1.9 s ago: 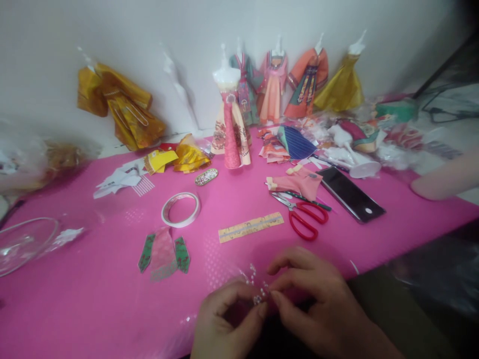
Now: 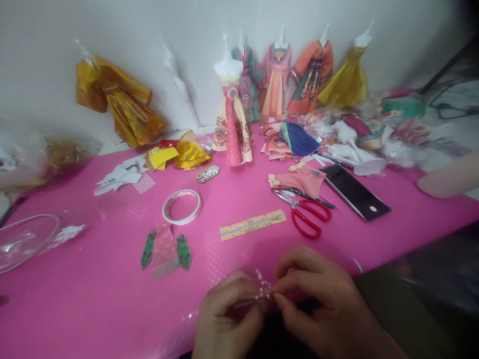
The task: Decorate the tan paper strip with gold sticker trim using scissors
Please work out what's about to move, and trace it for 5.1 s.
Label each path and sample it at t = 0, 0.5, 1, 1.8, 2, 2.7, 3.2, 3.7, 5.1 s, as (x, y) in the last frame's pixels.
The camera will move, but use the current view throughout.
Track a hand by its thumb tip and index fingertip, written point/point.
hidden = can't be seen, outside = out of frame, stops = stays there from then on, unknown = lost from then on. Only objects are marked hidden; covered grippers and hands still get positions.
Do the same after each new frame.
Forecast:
clear sheet of pearl stickers: (262, 289) (255, 280) (259, 289) (286, 306) (283, 313) (283, 310) (267, 286) (267, 285) (273, 293)
left hand: (268, 297)/(274, 311) (271, 294)/(264, 285) (244, 288)/(245, 274) (274, 313)/(274, 312) (268, 294)/(276, 297) (281, 308)/(272, 317) (273, 291)/(265, 299) (279, 289)/(273, 303) (274, 292)/(284, 309)
right hand: (283, 289)/(273, 298) (288, 286)/(273, 279) (282, 284)/(284, 293) (289, 282)/(285, 272) (289, 286)/(285, 282) (304, 264)/(301, 246) (287, 286)/(278, 296) (285, 289)/(275, 296) (291, 288)/(285, 301)

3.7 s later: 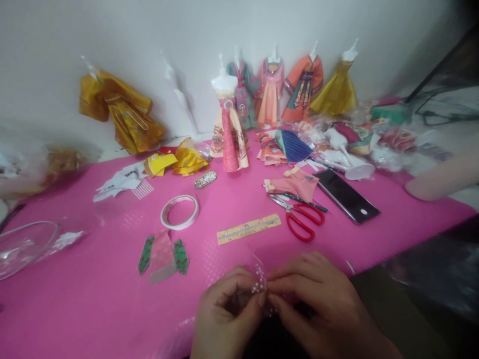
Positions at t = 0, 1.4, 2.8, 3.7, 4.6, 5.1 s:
clear sheet of pearl stickers: (260, 287) (266, 294) (267, 288) (268, 286) (152, 297) (79, 304)
left hand: (272, 290)/(267, 305) (268, 294)/(277, 309) (266, 297)/(280, 309) (265, 295)/(280, 306) unknown
right hand: (277, 290)/(267, 297) (283, 289)/(277, 302) (284, 290)/(277, 303) (286, 289)/(281, 300) (278, 280)/(288, 290) (272, 279)/(284, 290)

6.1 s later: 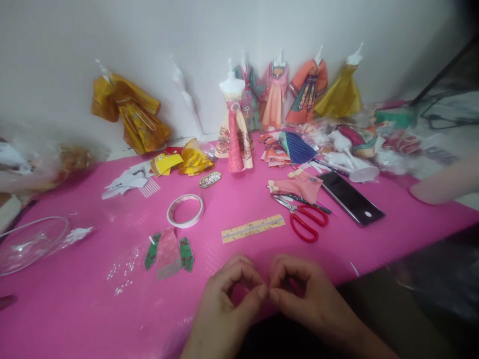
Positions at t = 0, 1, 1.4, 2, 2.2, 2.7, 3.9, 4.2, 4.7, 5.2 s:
small clear sticker strip: (269, 291) (270, 291) (270, 287) (265, 300) (266, 301) (270, 309) (281, 245) (273, 225) (256, 221) (254, 227)
left hand: (267, 288)/(260, 301) (271, 285)/(259, 299) (269, 280)/(259, 295) (258, 289)/(261, 296) (262, 292)/(261, 303) (261, 300)/(263, 312) (256, 281)/(263, 269) (269, 284)/(264, 253) (270, 286)/(265, 257) (270, 291)/(266, 255)
right hand: (267, 296)/(277, 300) (270, 294)/(277, 296) (274, 286)/(279, 289) (267, 295)/(262, 306) (270, 298)/(269, 303) (270, 296)/(275, 305) (283, 243)/(290, 251) (278, 224)/(284, 232) (264, 216)/(263, 220) (263, 221)/(261, 226)

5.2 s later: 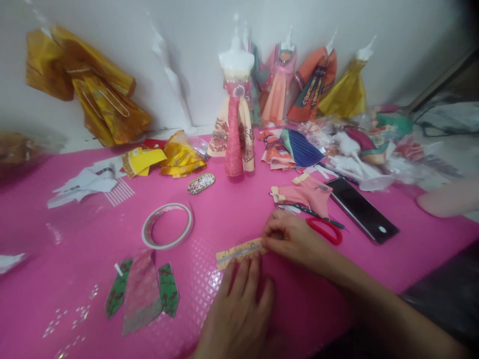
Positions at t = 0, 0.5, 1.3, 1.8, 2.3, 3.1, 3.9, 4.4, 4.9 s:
left hand: (279, 331)/(270, 279) (278, 334)/(270, 281) (279, 333)/(271, 280) (278, 332)/(271, 279) (279, 327)/(269, 274) (280, 322)/(267, 268) (278, 317)/(264, 275) (270, 312)/(257, 280) (269, 311)/(255, 282)
right hand: (269, 239)/(267, 247) (269, 241)/(265, 248) (269, 240)/(266, 248) (267, 240)/(265, 247) (268, 239)/(263, 246) (267, 237)/(264, 240) (270, 242)/(266, 236) (282, 241)/(272, 235) (283, 243)/(278, 242)

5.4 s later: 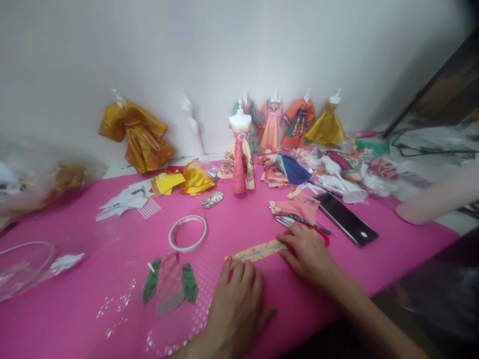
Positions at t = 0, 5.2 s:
yellow card of gold sticker trim: (170, 182) (152, 168)
left hand: (273, 304)/(258, 280) (137, 165)/(142, 167)

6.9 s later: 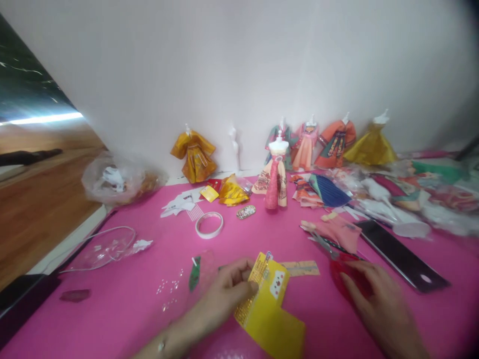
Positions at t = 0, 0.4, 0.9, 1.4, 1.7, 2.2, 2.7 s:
red-handled scissors: (341, 264) (368, 284) (343, 334) (332, 341) (337, 335) (347, 357) outside
yellow card of gold sticker trim: (268, 304) (289, 329) (296, 344) (290, 356) (284, 358) outside outside
left hand: (266, 288)/(267, 280) (288, 314)/(290, 307) (295, 343)/(300, 329) (294, 335)/(292, 337) (294, 331)/(290, 338) (293, 341)/(289, 354) (292, 343)/outside
right hand: (346, 277)/(345, 266) (365, 292)/(361, 261) (324, 342)/(320, 315) (308, 339)/(310, 324) (326, 345)/(315, 304) outside/(329, 337) outside/(325, 344)

